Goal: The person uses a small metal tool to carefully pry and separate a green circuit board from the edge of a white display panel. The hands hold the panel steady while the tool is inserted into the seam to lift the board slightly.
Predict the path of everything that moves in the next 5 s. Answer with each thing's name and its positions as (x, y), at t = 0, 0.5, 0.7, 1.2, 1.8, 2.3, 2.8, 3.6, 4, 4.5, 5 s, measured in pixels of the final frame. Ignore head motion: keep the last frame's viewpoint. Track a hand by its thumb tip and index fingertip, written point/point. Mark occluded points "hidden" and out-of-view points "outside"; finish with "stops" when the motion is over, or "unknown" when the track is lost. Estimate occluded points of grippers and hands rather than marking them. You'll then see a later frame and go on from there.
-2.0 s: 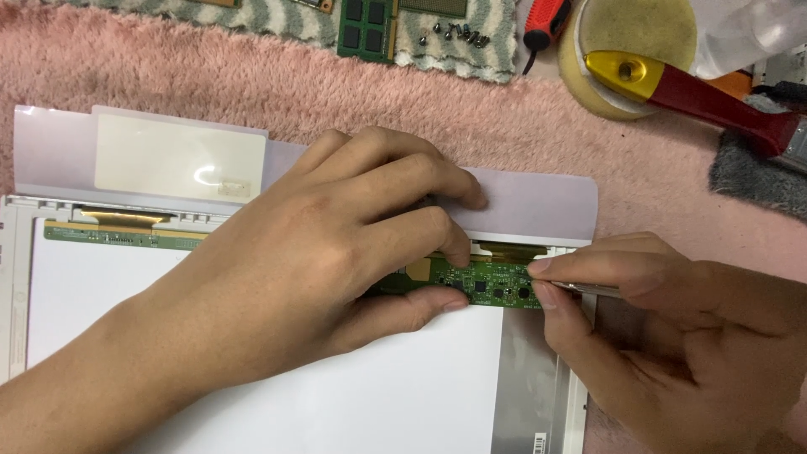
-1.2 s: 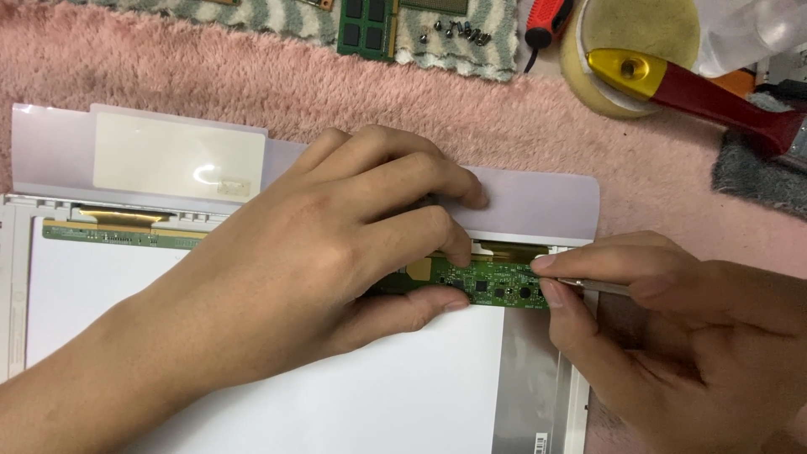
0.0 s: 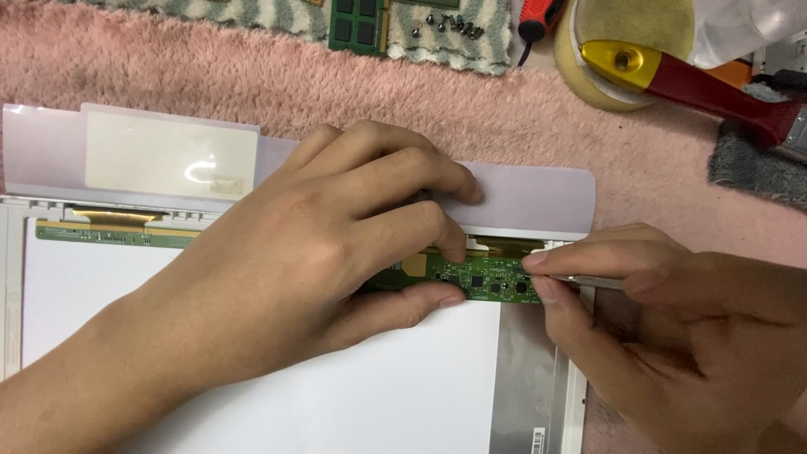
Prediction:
small metal precision screwdriver: (610, 282) (630, 277) (631, 276) (638, 227) (599, 187) (572, 190) (572, 188) (563, 205) (575, 208) (569, 204) (570, 198)
left hand: (464, 299)/(445, 262) (465, 299)/(446, 259) (463, 299)/(448, 259) (460, 299)/(446, 260) (466, 298)/(450, 253) (472, 294)/(453, 255) (474, 294)/(451, 251) stops
right hand: (547, 276)/(544, 258) (546, 270)/(557, 292) (545, 279)/(633, 207) (568, 255)/(737, 128) (539, 249)/(602, 73) (529, 251)/(592, 128) (530, 249)/(591, 120) (525, 256)/(579, 137) (531, 250)/(614, 142) (525, 253)/(599, 141) (522, 249)/(603, 135)

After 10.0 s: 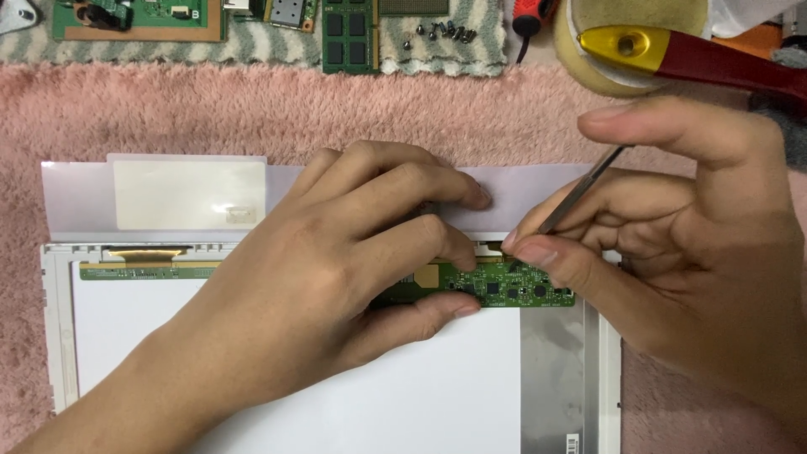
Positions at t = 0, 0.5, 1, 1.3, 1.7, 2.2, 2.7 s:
small metal precision screwdriver: (574, 195) (573, 200) (588, 194) (608, 185) (600, 193) (589, 208) (584, 209)
right hand: (528, 256)/(598, 128) (527, 262)/(597, 133) (535, 262)/(583, 110) (551, 251)/(600, 105) (552, 258)/(592, 110) (540, 263)/(589, 148) (535, 259)/(577, 141)

